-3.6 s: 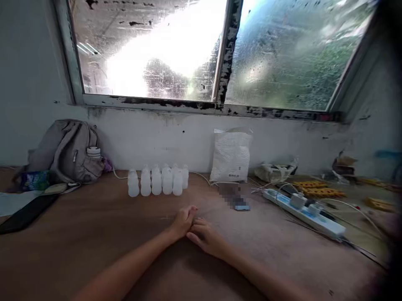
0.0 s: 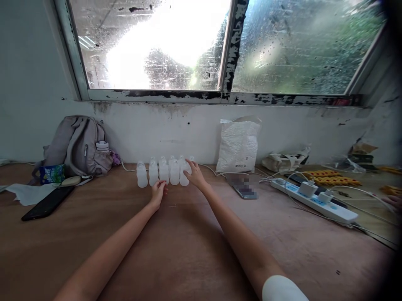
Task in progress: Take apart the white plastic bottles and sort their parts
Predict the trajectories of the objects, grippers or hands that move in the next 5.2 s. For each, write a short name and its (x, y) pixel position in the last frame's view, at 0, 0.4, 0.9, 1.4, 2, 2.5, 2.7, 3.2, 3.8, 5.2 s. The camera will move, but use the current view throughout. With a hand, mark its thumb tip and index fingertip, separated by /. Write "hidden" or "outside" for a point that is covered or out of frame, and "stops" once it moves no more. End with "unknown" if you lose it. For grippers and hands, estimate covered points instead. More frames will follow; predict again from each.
white plastic bottle: (184, 175) (185, 178) (182, 192) (181, 194) (178, 198) (179, 197) (186, 200) (196, 204) (194, 212) (171, 204)
clear dome cap: (184, 162) (187, 163) (184, 169) (185, 169) (204, 170) (212, 184) stops
white screw ring: (184, 166) (187, 168) (184, 176) (184, 177) (177, 184) (176, 184) (191, 188) (201, 196) (201, 192) (175, 189)
clear silicone nipple: hidden hidden hidden hidden (177, 176) (175, 177) (193, 182) (204, 191) (204, 187) (176, 184)
left hand: (165, 182)/(166, 181) (182, 183)/(177, 175) (192, 190)/(191, 186) (188, 190)/(191, 188) (183, 195)/(185, 191) (184, 193)/(182, 186) (193, 202)/(189, 187) (199, 214)/(200, 201) (200, 222)/(199, 218) (180, 208)/(178, 203)
right hand: (186, 171)/(186, 160) (185, 163)/(188, 158) (177, 161)/(179, 159) (182, 161)/(179, 157) (202, 162)/(202, 162) (208, 184)/(213, 175) (203, 189)/(202, 187) (193, 194)/(199, 196) (192, 192)/(202, 196) (185, 196)/(183, 195)

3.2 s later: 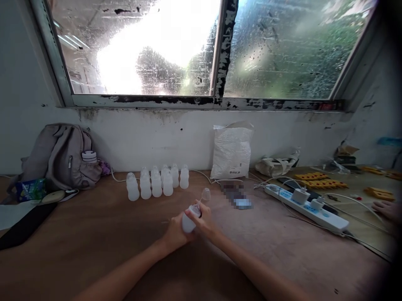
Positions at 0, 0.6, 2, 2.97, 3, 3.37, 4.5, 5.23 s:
white plastic bottle: (190, 220) (187, 234) (163, 223) (166, 241) (166, 241) (164, 234) (168, 238) (167, 240)
white screw ring: (195, 210) (195, 210) (167, 205) (173, 215) (173, 215) (169, 211) (175, 213) (175, 215)
clear silicone nipple: (197, 207) (197, 206) (168, 200) (176, 207) (176, 207) (170, 204) (178, 207) (178, 208)
left hand: (193, 232)/(193, 218) (193, 248)/(192, 243) (172, 228)/(170, 221) (171, 246)/(178, 239) (171, 246)/(178, 239) (170, 238)/(175, 232) (176, 241)/(179, 235) (173, 243)/(178, 237)
right hand: (186, 212)/(192, 213) (184, 213)/(195, 216) (177, 215)/(175, 211) (181, 211)/(176, 208) (180, 212)/(175, 209) (180, 211)/(175, 209) (177, 217)/(174, 206) (174, 219)/(171, 210)

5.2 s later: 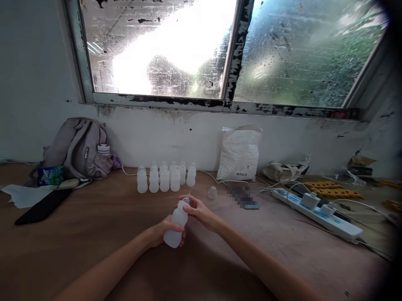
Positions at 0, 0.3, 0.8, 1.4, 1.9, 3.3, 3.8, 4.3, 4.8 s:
white plastic bottle: (177, 226) (176, 224) (166, 208) (149, 193) (166, 203) (188, 182) stops
white screw ring: (184, 205) (183, 203) (193, 204) (188, 210) (183, 218) (181, 225) (181, 223) (179, 222) (183, 232)
clear silicone nipple: (187, 198) (185, 197) (194, 201) (188, 207) (183, 214) (182, 221) (181, 220) (184, 223) (188, 232)
left hand: (182, 229)/(187, 226) (182, 227)/(187, 224) (175, 209)/(173, 206) (153, 194)/(150, 188) (169, 207)/(164, 194) (180, 233)/(183, 214) (182, 230)/(183, 218) (180, 230)/(183, 217) (185, 242)/(186, 227)
right hand: (184, 206)/(180, 200) (186, 209)/(181, 202) (190, 209)/(190, 197) (188, 215)/(186, 203) (184, 226)/(180, 211) (186, 189)/(189, 183) (191, 222)/(187, 209) (187, 228)/(185, 223) (190, 232)/(188, 234)

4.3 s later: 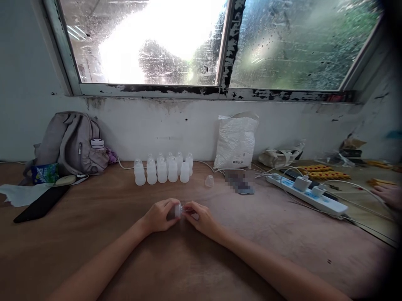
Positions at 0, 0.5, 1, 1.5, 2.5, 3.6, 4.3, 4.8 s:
white screw ring: (178, 211) (182, 219) (182, 218) (182, 216) (183, 217) (182, 210) (181, 210) (185, 210)
clear silicone nipple: (183, 212) (187, 219) (187, 219) (186, 217) (187, 217) (188, 210) (180, 210) (179, 214)
left hand: (179, 218)/(181, 205) (184, 229)/(184, 215) (184, 228)/(185, 215) (185, 225)/(183, 212) (188, 227)/(185, 213) (186, 220)/(185, 203) (186, 221)/(184, 204) (188, 223)/(177, 213)
right hand: (186, 215)/(184, 211) (188, 219)/(187, 221) (187, 221)/(185, 220) (187, 220)/(189, 215) (187, 218)/(193, 217) (191, 210)/(193, 208) (188, 217)/(186, 214) (184, 215)/(184, 205)

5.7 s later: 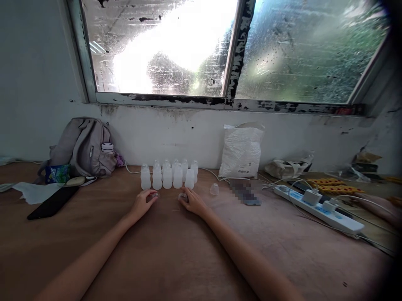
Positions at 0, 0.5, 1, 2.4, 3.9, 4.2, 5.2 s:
white plastic bottle: (146, 178) (146, 178) (146, 178) (146, 179) (192, 210) (191, 211) (191, 216)
clear dome cap: (145, 166) (145, 166) (145, 166) (145, 167) (194, 186) (194, 185) (205, 180)
left hand: (158, 199)/(159, 196) (152, 199)/(152, 190) (150, 197)/(150, 195) (152, 182)/(146, 175) (195, 210)/(200, 207) (193, 211)/(200, 206) (198, 221)/(201, 213)
right hand: (181, 199)/(180, 189) (180, 201)/(178, 190) (181, 200)/(179, 195) (181, 200)/(178, 194) (187, 180)/(185, 175) (189, 178)/(186, 174) (209, 168)/(206, 170)

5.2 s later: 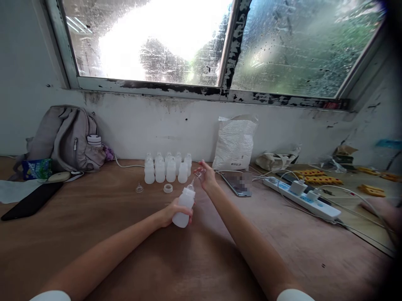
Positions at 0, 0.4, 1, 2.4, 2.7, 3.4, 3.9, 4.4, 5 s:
white plastic bottle: (184, 209) (184, 208) (184, 207) (190, 212) (196, 210) (198, 228) (197, 233) (196, 240) (201, 226)
clear dome cap: (199, 173) (201, 176) (203, 179) (202, 185) stops
left hand: (191, 214)/(194, 206) (191, 210)/(194, 202) (192, 209)/(194, 202) (200, 216)/(200, 205) (201, 221)/(203, 202) (209, 233)/(207, 222) (202, 237)/(209, 230) (195, 241)/(208, 238) (211, 233)/(212, 223)

